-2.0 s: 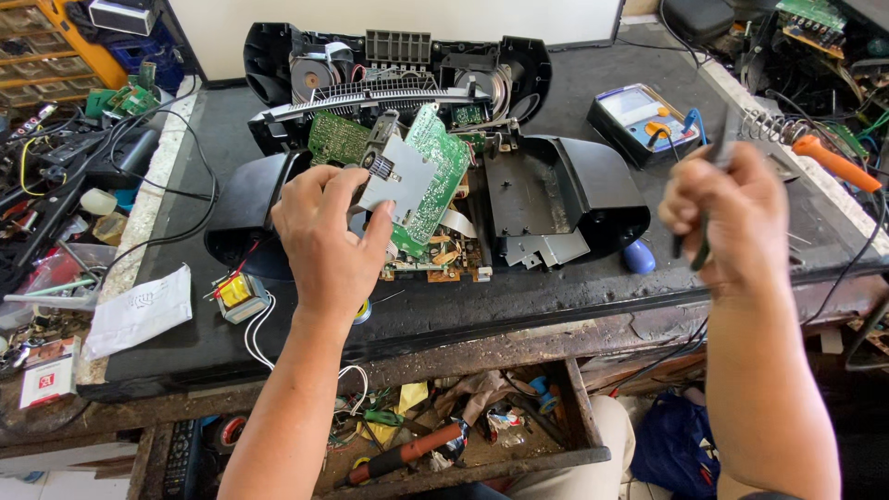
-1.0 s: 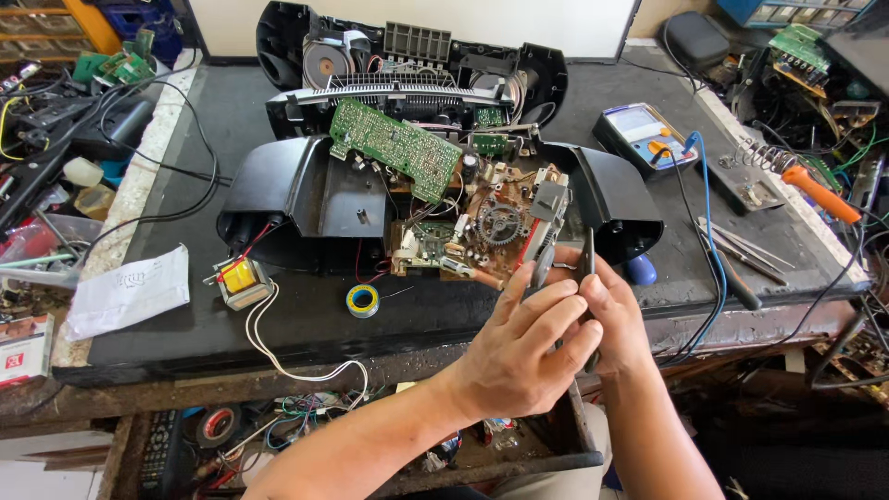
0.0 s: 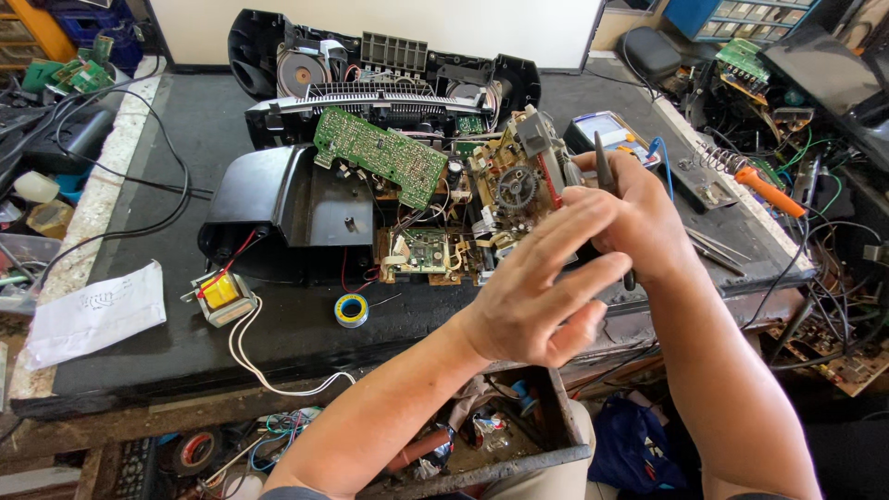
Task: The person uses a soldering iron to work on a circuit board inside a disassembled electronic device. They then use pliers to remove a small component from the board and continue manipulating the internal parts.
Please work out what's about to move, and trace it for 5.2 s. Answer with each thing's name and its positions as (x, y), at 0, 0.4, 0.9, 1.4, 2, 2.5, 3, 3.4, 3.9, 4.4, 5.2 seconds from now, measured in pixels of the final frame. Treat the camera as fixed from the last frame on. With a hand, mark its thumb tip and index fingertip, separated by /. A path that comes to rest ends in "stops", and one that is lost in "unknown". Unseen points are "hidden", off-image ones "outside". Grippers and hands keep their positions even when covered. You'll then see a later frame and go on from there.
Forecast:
brown circuit board with tuning gear: (517, 178) (499, 223) (487, 229) (480, 233) (462, 219) (465, 200) (462, 209) (471, 233) (475, 217) (484, 220) (493, 220)
green-handled needle-nose pliers: (607, 181) (618, 193) (537, 221) (492, 223) hidden hidden hidden (466, 217) (473, 232) (486, 220) (464, 247)
left hand: (583, 289)/(609, 262) (472, 247)/(460, 202) (474, 275)/(445, 220) (482, 277)/(443, 237) (482, 279)/(439, 239) (476, 271)/(441, 242) (482, 277)/(444, 240) (484, 276)/(442, 237) (481, 273)/(442, 241) (469, 283)/(434, 234) (469, 290)/(438, 252)
right hand: (572, 195)/(574, 174) (586, 220)/(589, 195) (582, 242)/(572, 221) (521, 228)/(527, 219) (498, 253)/(507, 261) (497, 252)/(492, 260) (495, 250)/(494, 258) (549, 223)/(544, 241) (536, 229)/(531, 245) (530, 210)/(533, 221) (501, 244)/(514, 247)

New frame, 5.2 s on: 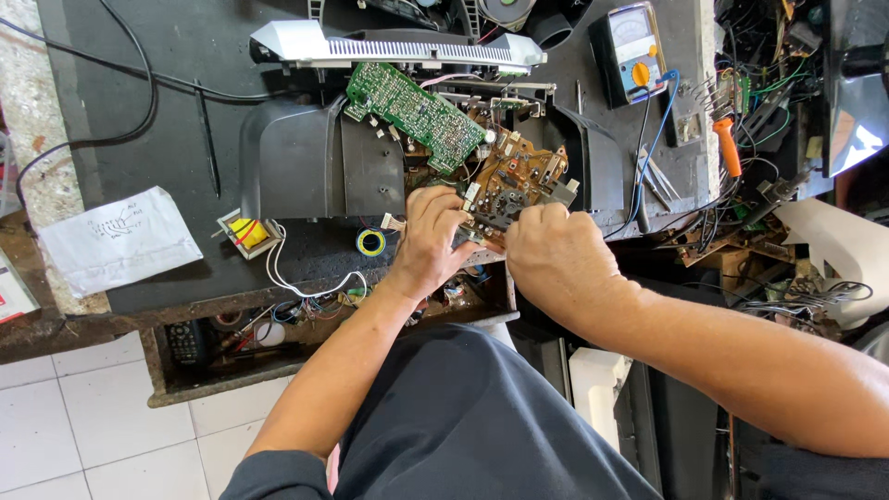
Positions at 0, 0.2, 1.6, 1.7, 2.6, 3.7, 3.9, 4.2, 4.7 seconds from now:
brown circuit board with tuning gear: (517, 192) (521, 184) (519, 182) (518, 181) (520, 167) (516, 189) (527, 186) (513, 198) (503, 199)
green-handled needle-nose pliers: (493, 233) (496, 229) (493, 230) (499, 224) hidden (547, 197) (544, 224) (549, 223) (550, 199)
left hand: (481, 246)/(465, 219) (488, 242)/(471, 216) (482, 244)/(469, 219) (481, 240)/(470, 218) (472, 221)/(473, 222) (459, 229)/(464, 231) (471, 221)/(470, 224) (479, 214)/(473, 212) (455, 225)/(458, 225)
right hand: (527, 244)/(535, 246) (525, 241)/(534, 242) (526, 237)/(532, 237) (531, 232)/(536, 233) (489, 227)/(512, 228) (557, 215)/(580, 216) (551, 235)/(573, 235) (552, 236)/(567, 241) (564, 214)/(574, 221)

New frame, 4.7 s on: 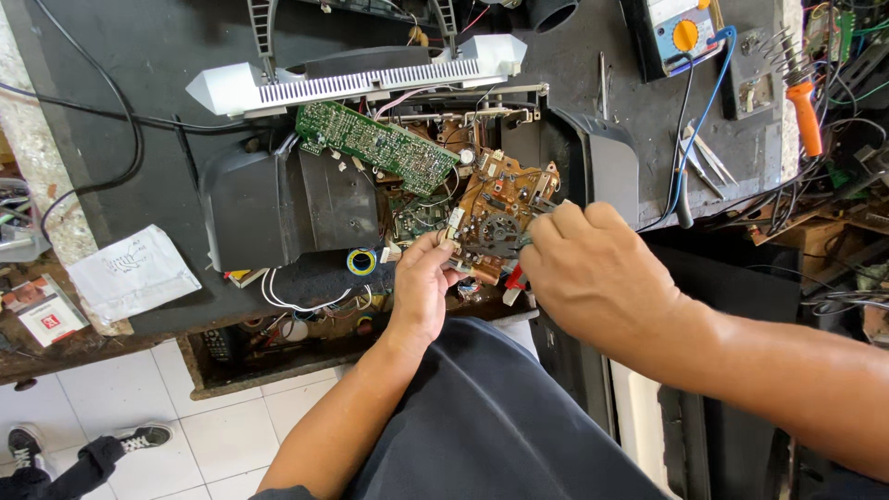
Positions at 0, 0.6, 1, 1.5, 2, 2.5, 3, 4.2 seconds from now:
green-handled needle-nose pliers: (522, 243) (514, 250) (509, 254) (502, 259) (502, 257) (515, 255) (713, 212) (679, 170)
metal tweezers: (713, 157) (713, 157) (713, 157) (713, 157) (713, 157) (713, 157) (713, 157) (775, 134)
left hand: (447, 245)/(451, 244) (454, 245)/(460, 239) (458, 245)/(463, 238) (461, 245)/(469, 240) (460, 244)/(468, 240) (460, 245)/(467, 240) (443, 237)/(448, 237) (453, 237)/(462, 236)
right hand: (538, 261)/(550, 268) (512, 270)/(514, 252) (504, 280)/(509, 256) (528, 282)/(536, 272) (536, 274)/(542, 273) (547, 275)/(559, 275) (712, 227)/(724, 240) (761, 178)/(796, 149)

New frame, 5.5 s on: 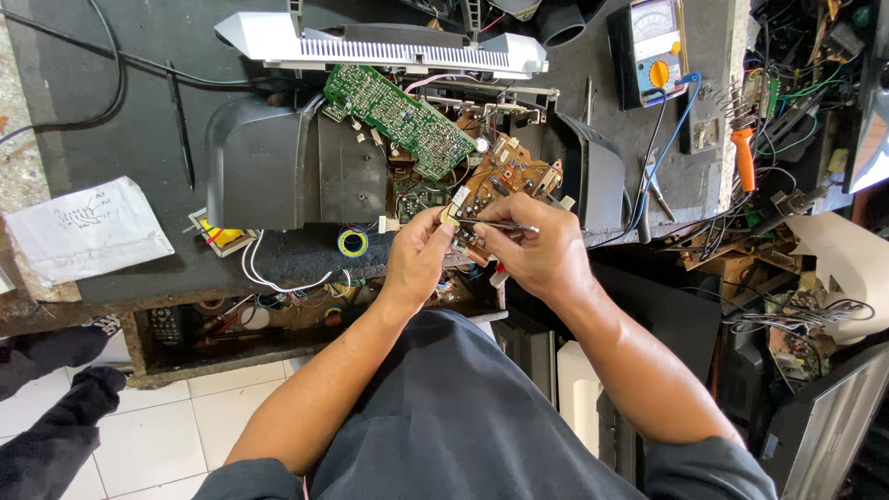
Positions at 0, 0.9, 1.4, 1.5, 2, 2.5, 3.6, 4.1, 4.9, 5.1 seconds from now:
brown circuit board with tuning gear: (507, 187) (506, 194) (513, 195) (512, 194) (499, 199) (502, 204) (477, 204) (496, 205) (507, 202) (509, 195)
green-handled needle-nose pliers: (619, 185) (619, 185) (619, 185) (619, 185) (619, 185) (619, 185) (619, 185) (618, 175) (538, 236) (523, 229)
metal tweezers: (500, 225) (524, 230) (509, 244) (506, 243) (510, 184) (527, 171) (671, 164) (678, 175) stops
left hand: (450, 225)/(461, 214) (453, 229)/(462, 217) (455, 227)/(464, 215) (454, 227)/(465, 215) (456, 229)/(465, 212) (456, 231)/(463, 213) (435, 227)/(439, 217) (444, 225)/(449, 212) (452, 230)/(460, 217) (453, 231)/(461, 218)
right hand: (480, 228)/(485, 219) (493, 228)/(506, 219) (473, 235)/(490, 227) (472, 231)/(487, 224) (482, 203)/(484, 204) (508, 184)/(513, 181) (675, 180)/(684, 178) (602, 198)/(625, 191) (553, 254)/(574, 253) (538, 249)/(546, 256)

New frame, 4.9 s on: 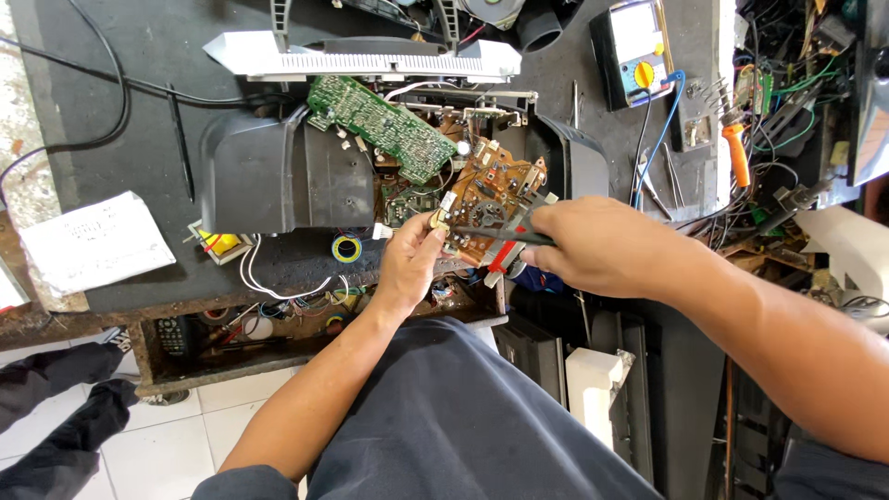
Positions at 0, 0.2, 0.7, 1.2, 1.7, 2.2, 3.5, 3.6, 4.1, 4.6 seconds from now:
brown circuit board with tuning gear: (493, 206) (495, 199) (492, 198) (491, 198) (494, 197) (499, 203) (478, 219) stops
green-handled needle-nose pliers: (517, 235) (502, 228) (499, 233) (494, 234) (492, 243) (504, 245) (458, 314) (461, 322) (627, 227) (620, 211)
left hand: (439, 234)/(448, 221) (439, 235)/(448, 222) (438, 234)/(448, 221) (437, 234)/(446, 221) (436, 233)/(445, 219) (438, 234)/(445, 219) (435, 310)/(440, 311) (437, 318)/(440, 320) (434, 305)/(436, 306) (414, 297)/(416, 291)
right hand: (531, 251)/(553, 250) (516, 247)/(526, 254) (504, 247)/(509, 258) (490, 243)/(500, 259) (494, 248)/(497, 268) (507, 252)/(511, 265) (471, 321)/(475, 313) (473, 327)/(477, 318) (622, 254)/(629, 258) (589, 177)/(597, 181)

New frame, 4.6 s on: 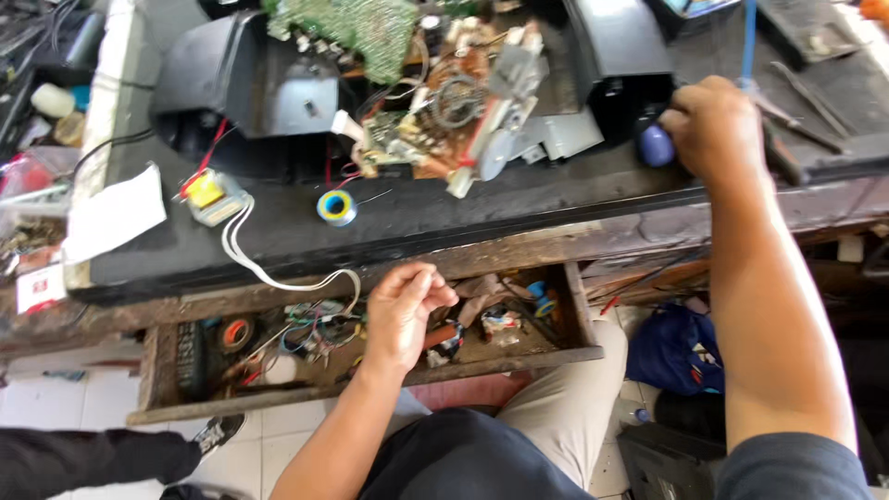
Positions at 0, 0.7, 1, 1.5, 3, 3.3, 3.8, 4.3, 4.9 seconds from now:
green-handled needle-nose pliers: (725, 120) (699, 105) (731, 119) (731, 119) (731, 119) (731, 119) (731, 119) (705, 95) (703, 232)
left hand: (429, 277)/(431, 269) (432, 278)/(434, 274) (512, 271)/(516, 271) (676, 178)/(694, 177) (491, 276)/(496, 273) (486, 278)/(491, 278) (467, 271)/(473, 267) (457, 289)/(462, 280) (461, 280)/(467, 279)
right hand: (667, 113)/(682, 117) (710, 113)/(715, 115) (590, 261)/(589, 259) (691, 177)/(695, 179) (507, 280)/(507, 265) (499, 285)/(501, 267) (549, 259)/(545, 260) (699, 104)/(728, 92) (680, 234)/(700, 193)

